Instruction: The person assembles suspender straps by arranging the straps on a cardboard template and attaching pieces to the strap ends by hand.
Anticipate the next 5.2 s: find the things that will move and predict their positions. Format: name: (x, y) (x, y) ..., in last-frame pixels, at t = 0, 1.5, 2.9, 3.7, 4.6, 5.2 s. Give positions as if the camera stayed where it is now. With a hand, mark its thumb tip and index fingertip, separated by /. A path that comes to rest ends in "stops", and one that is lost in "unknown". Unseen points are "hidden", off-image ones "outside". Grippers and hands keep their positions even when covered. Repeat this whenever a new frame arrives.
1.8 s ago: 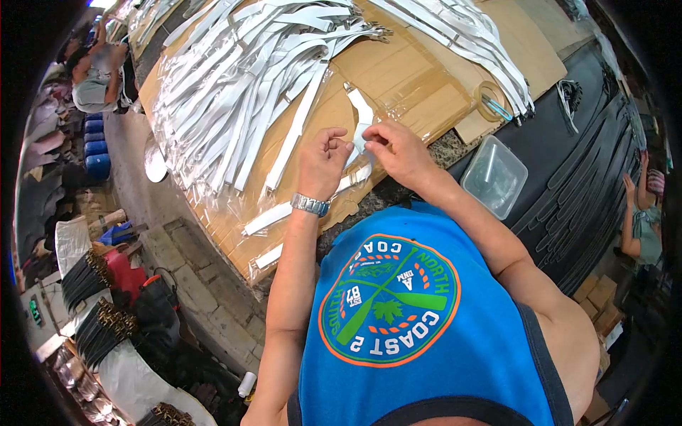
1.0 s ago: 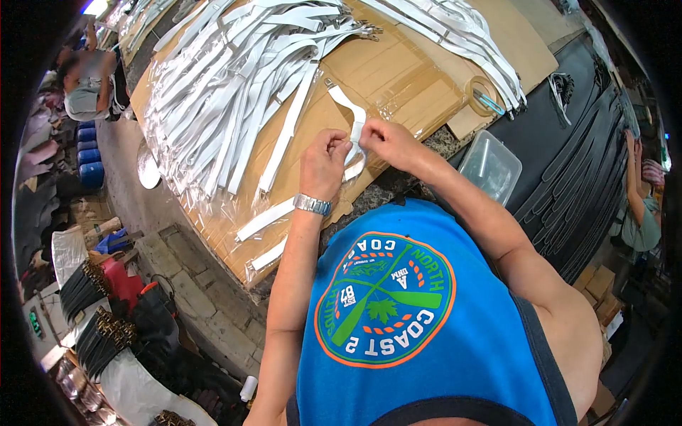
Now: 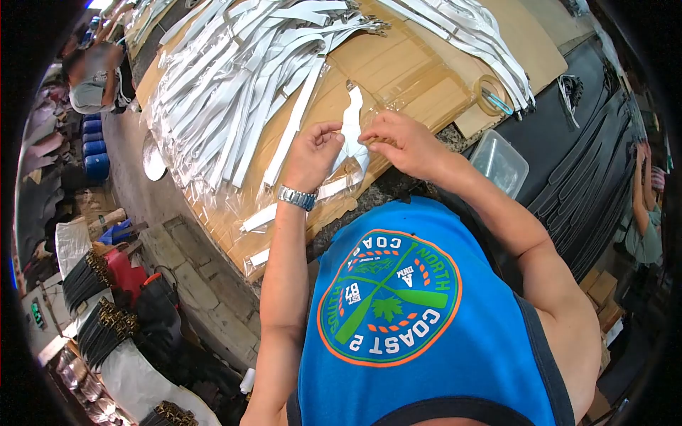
left hand: (342, 137)/(340, 129) (352, 158)/(349, 135) (344, 151)/(335, 131) (344, 147)/(336, 134) (343, 152)/(342, 152) (350, 148)/(348, 143)
right hand: (373, 146)/(369, 138) (367, 157)/(367, 151) (360, 135)/(356, 132) (360, 143)/(362, 142) stops

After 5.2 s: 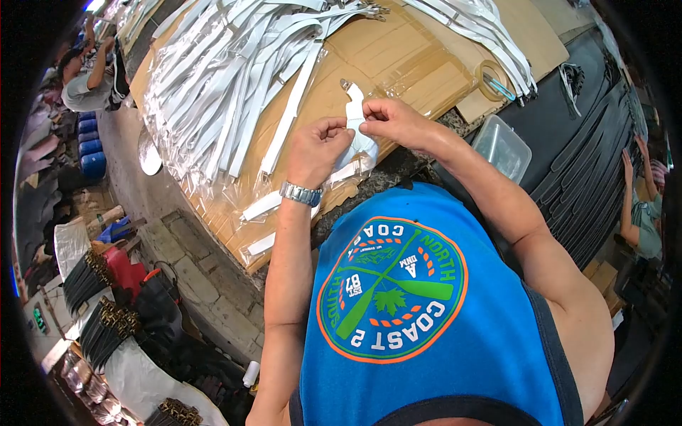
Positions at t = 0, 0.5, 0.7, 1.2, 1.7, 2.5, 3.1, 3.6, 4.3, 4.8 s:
white Y-shaped suspenders: (357, 134) (357, 132) (358, 132) (355, 134) (358, 135) (359, 131) (374, 128) (375, 130) (375, 132) (378, 136)
left hand: (351, 132)/(347, 127) (352, 135)/(350, 126) (353, 136)/(349, 129) (349, 134)/(348, 127) (349, 133)/(346, 127) (352, 132)/(347, 125) (365, 126)/(360, 121) (367, 130)/(360, 124) (367, 132)/(361, 126) (369, 135)/(364, 130)
right hand: (359, 130)/(358, 128) (359, 133)/(353, 127) (358, 134)/(352, 129) (378, 133)/(371, 122) (370, 154)/(375, 149) (374, 153)/(380, 146) (384, 147)/(389, 142) (386, 140)/(390, 138) (385, 149)/(396, 146) (391, 156)/(394, 153)

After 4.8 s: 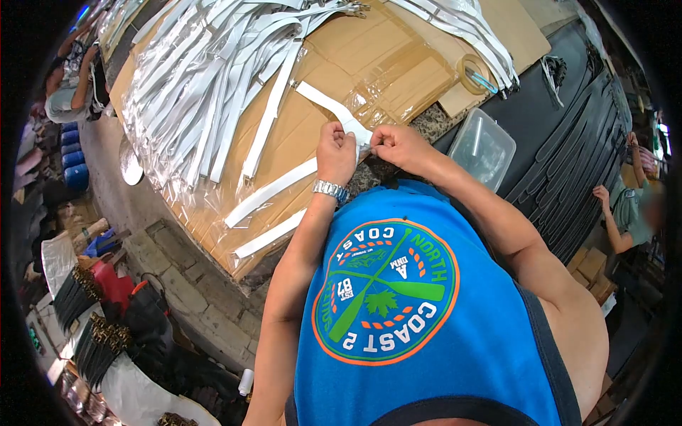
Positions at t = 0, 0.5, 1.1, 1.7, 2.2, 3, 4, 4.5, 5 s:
white Y-shaped suspenders: (360, 133) (359, 132) (346, 139) (335, 146) (333, 150) (345, 159) (349, 165) (347, 158) (346, 158)
left hand: (352, 133)/(345, 128) (351, 132)/(346, 124) (338, 138)/(337, 129) (324, 142)/(329, 133) (323, 145)/(328, 137) (341, 160)/(340, 146) (344, 163)/(342, 153) (341, 158)/(342, 144) (343, 158)/(341, 142)
right hand: (375, 153)/(377, 150) (384, 140)/(375, 128) (366, 145)/(362, 140) (353, 154)/(348, 152) (355, 173)/(351, 164) (358, 169)/(361, 167) (354, 166)/(365, 160) (360, 162)/(365, 158) (356, 173)/(363, 167)

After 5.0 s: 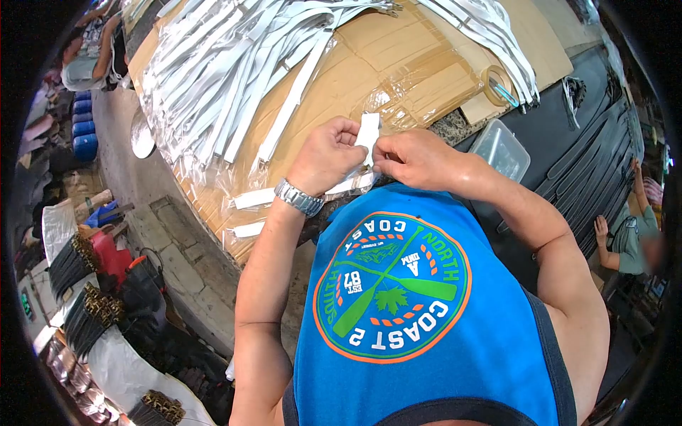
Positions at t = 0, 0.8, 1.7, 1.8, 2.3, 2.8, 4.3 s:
white Y-shaped suspenders: (369, 151) (368, 155) (377, 151) (377, 150) (335, 123) (337, 106) (368, 119)
left hand: (366, 151)/(364, 135) (368, 159)/(365, 143) (375, 166)/(373, 136) (375, 163)/(371, 132) (335, 135)/(325, 105) (336, 118)/(323, 98) (397, 27)/(378, 25)
right hand: (377, 167)/(384, 162) (378, 164)/(381, 157) (391, 155)/(394, 143) (393, 155)/(395, 141) (366, 160)/(364, 149) (361, 137)/(358, 117) (369, 125)/(357, 128)

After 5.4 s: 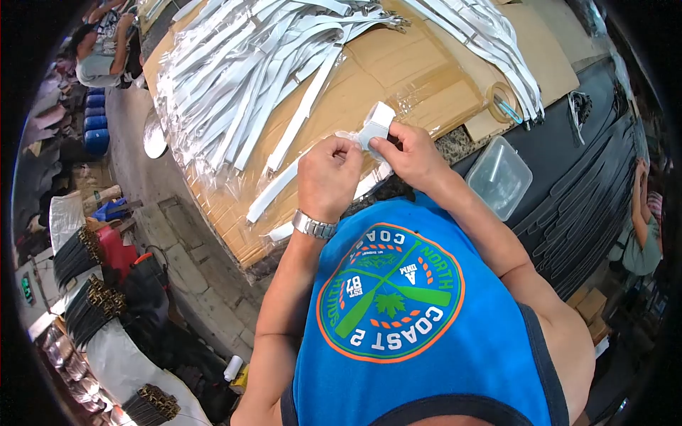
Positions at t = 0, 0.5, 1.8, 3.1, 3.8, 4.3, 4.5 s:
white Y-shaped suspenders: (371, 135) (380, 138) (386, 130) (396, 132) stops
left hand: (356, 147)/(352, 152) (362, 147)/(361, 140) (378, 140)/(379, 119) (390, 141)/(392, 116) (388, 143)/(390, 118) stops
right hand: (374, 144)/(373, 140) (379, 145)/(369, 143) (395, 124)/(393, 114) (396, 143)/(396, 143) (397, 141)/(402, 143) (395, 148)/(397, 148) (395, 150)/(397, 148)

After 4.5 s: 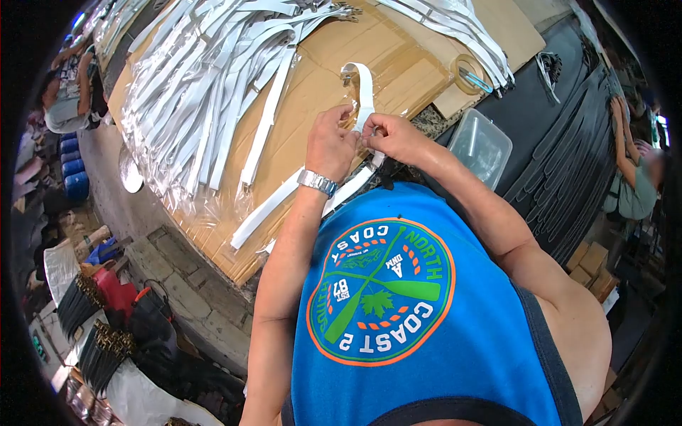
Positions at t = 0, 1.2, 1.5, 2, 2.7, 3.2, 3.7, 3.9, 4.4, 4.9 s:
left hand: (354, 135)/(348, 110) (349, 137)/(348, 135) (347, 140)/(347, 134) (344, 145)/(345, 139) (349, 128)/(347, 126) (350, 125)/(346, 128) (348, 123)/(344, 129) (347, 122)/(344, 128) (346, 115)/(343, 120) (340, 119)/(333, 116)
right hand: (364, 141)/(366, 139) (361, 126)/(366, 127) (364, 125)/(370, 127) (374, 110)/(376, 108) (362, 111)/(365, 108) (357, 114)/(359, 110) (357, 113)/(354, 113) (361, 118)/(357, 114) (362, 141)/(356, 124) (361, 137)/(358, 116)

